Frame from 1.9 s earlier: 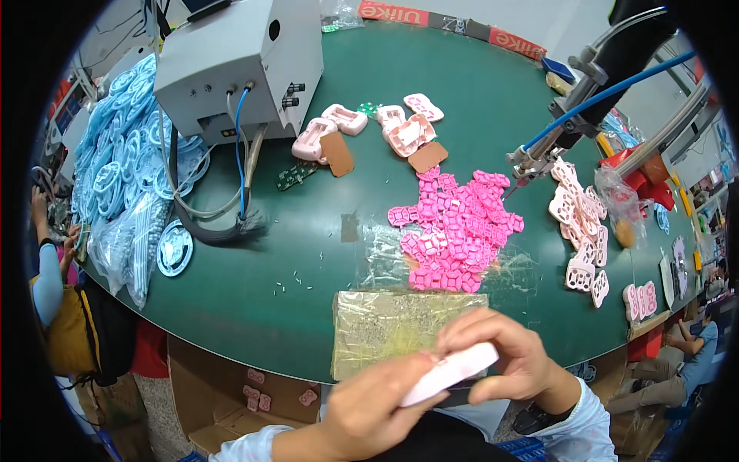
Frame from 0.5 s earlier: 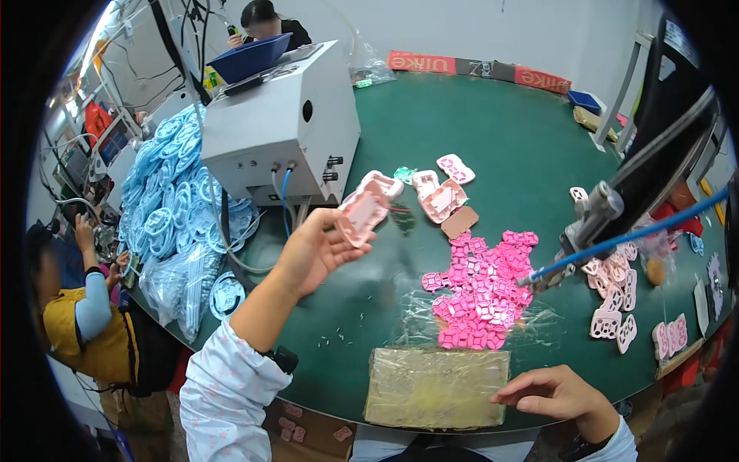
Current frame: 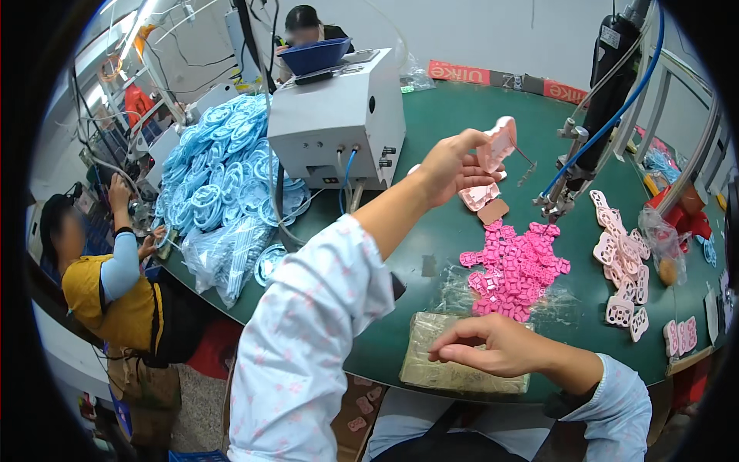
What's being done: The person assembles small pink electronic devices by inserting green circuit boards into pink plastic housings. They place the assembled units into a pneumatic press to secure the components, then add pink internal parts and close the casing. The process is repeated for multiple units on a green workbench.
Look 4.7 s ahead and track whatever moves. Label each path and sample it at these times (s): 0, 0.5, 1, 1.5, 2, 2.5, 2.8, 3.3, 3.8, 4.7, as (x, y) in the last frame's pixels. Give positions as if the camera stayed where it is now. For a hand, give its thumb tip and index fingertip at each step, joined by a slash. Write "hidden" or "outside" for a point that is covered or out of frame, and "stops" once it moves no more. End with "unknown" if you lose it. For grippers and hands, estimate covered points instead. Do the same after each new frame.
pale pink back housing: (498, 144) (509, 142) (507, 140) (489, 126) (461, 313) (486, 352) (490, 339) (494, 343) (496, 345) (488, 342)
green circuit board with brown back: (527, 174) (537, 175) (533, 174) (518, 158) (474, 347) (494, 385) (509, 373) stops
left hand: (485, 134)/(492, 149) (506, 135)/(502, 146) (502, 132)/(501, 145) (473, 118)/(484, 132) (410, 314)/(464, 311) (479, 368)/(484, 359) (482, 358)/(486, 352) (490, 366)/(483, 355) (490, 366)/(476, 354) (487, 364)/(473, 344)
right hand: (445, 358)/(430, 355) outside (302, 447)/(280, 439) (315, 441)/(301, 432) (522, 333)/(510, 315) (508, 353)/(500, 326) (502, 350)/(490, 329) (504, 349)/(485, 338) (491, 356)/(482, 338) (501, 346)/(474, 329)

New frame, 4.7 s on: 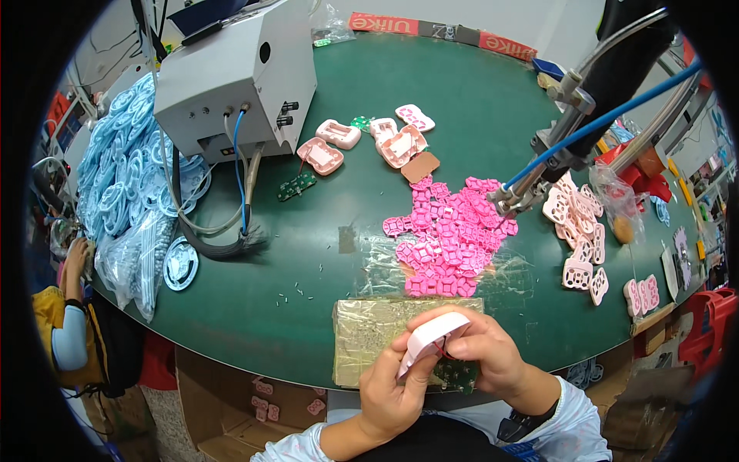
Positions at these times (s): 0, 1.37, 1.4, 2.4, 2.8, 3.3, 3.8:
pale pink back housing: (431, 342) (410, 348) (410, 349) (409, 350) (403, 350) (403, 350) (404, 361)
green circuit board with brown back: (457, 373) (403, 305) (402, 305) (425, 342) (416, 348) (415, 362) (402, 352)
left hand: (434, 357)/(412, 334) (395, 331)/(396, 312) (394, 330)/(393, 313) (388, 356)/(398, 338) (388, 365)/(392, 348) (387, 371)/(393, 355) (389, 369)/(386, 325)
right hand: (448, 344)/(410, 322) (437, 367)/(431, 330) (432, 371)/(425, 337) (442, 364)/(432, 355) (440, 370)/(428, 361) (438, 373)/(441, 359) (433, 361)/(420, 344)

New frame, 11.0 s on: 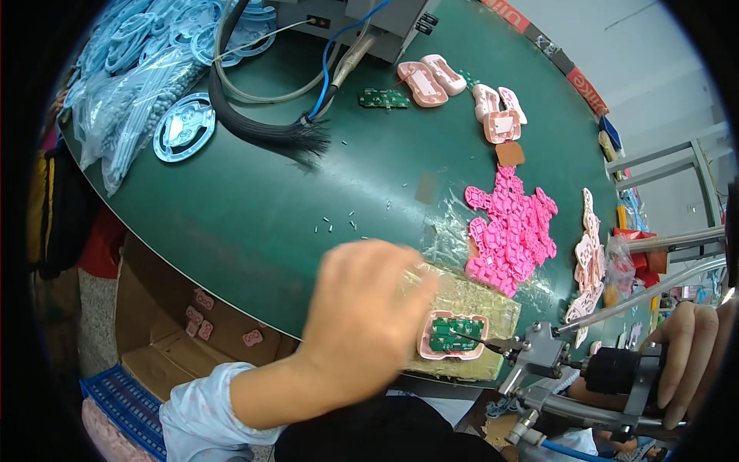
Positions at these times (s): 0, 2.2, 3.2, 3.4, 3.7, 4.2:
hanging black pneumatic screwdriver: (629, 372) (688, 307) (613, 154) stops
pale pink front cover with button holes: hidden hidden (571, 313) (577, 311) (541, 342) (486, 314)
left hand: (422, 323)/(434, 297) (412, 359)/(425, 340) (427, 348)/(458, 311) (427, 340)/(448, 306) (503, 357)/(512, 327) (481, 327)/(483, 304)

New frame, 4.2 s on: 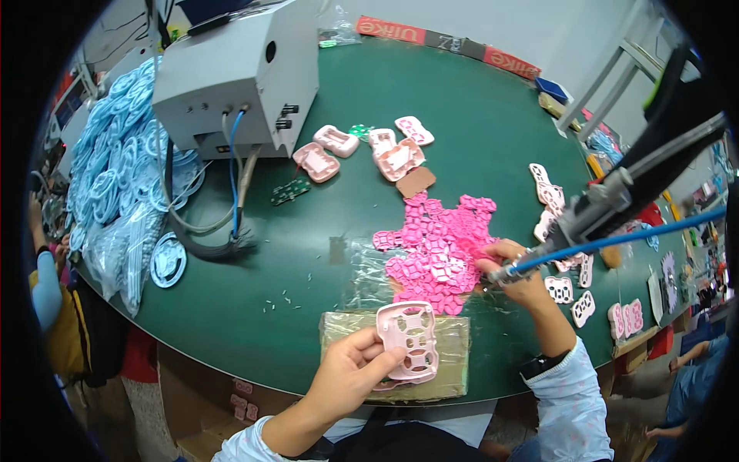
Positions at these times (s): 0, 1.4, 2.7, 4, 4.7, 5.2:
pale pink back housing: (387, 383) (387, 383) (387, 383) (408, 384) (401, 383) (416, 410)
pale pink front cover with button holes: (408, 341) (426, 348) (443, 374) (407, 366) (399, 373) (415, 399)
bright pink button insert: (477, 254) (433, 342) (445, 376) (407, 365) hidden hidden
left hand: (401, 354)/(406, 332) (436, 369)/(438, 342) (417, 376)/(437, 363) (384, 404)/(376, 343) (389, 399)/(391, 375) (398, 423)/(399, 394)
right hand: (481, 267)/(485, 257) (447, 359)/(454, 332) (464, 385)/(468, 338) (425, 395)/(416, 369) (428, 404)/(423, 373) (443, 409)/(433, 377)

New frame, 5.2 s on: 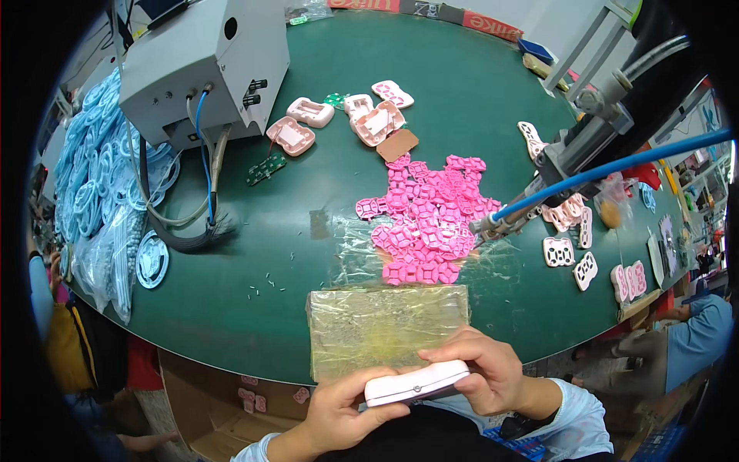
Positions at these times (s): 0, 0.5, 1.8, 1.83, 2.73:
pale pink back housing: (418, 392) (417, 406) (426, 380) (425, 373) (410, 336)
pale pink front cover with button holes: (416, 380) (418, 393) (421, 360) (422, 354) (410, 354)
left hand: (400, 406)/(399, 375) (402, 417)/(406, 387) (401, 368)/(401, 325) (407, 375)/(395, 321) (397, 350)/(399, 315)
right hand: (447, 390)/(434, 354) (441, 424)/(437, 376) (448, 379)/(443, 353) (446, 378)/(443, 348) (422, 335)/(429, 318)

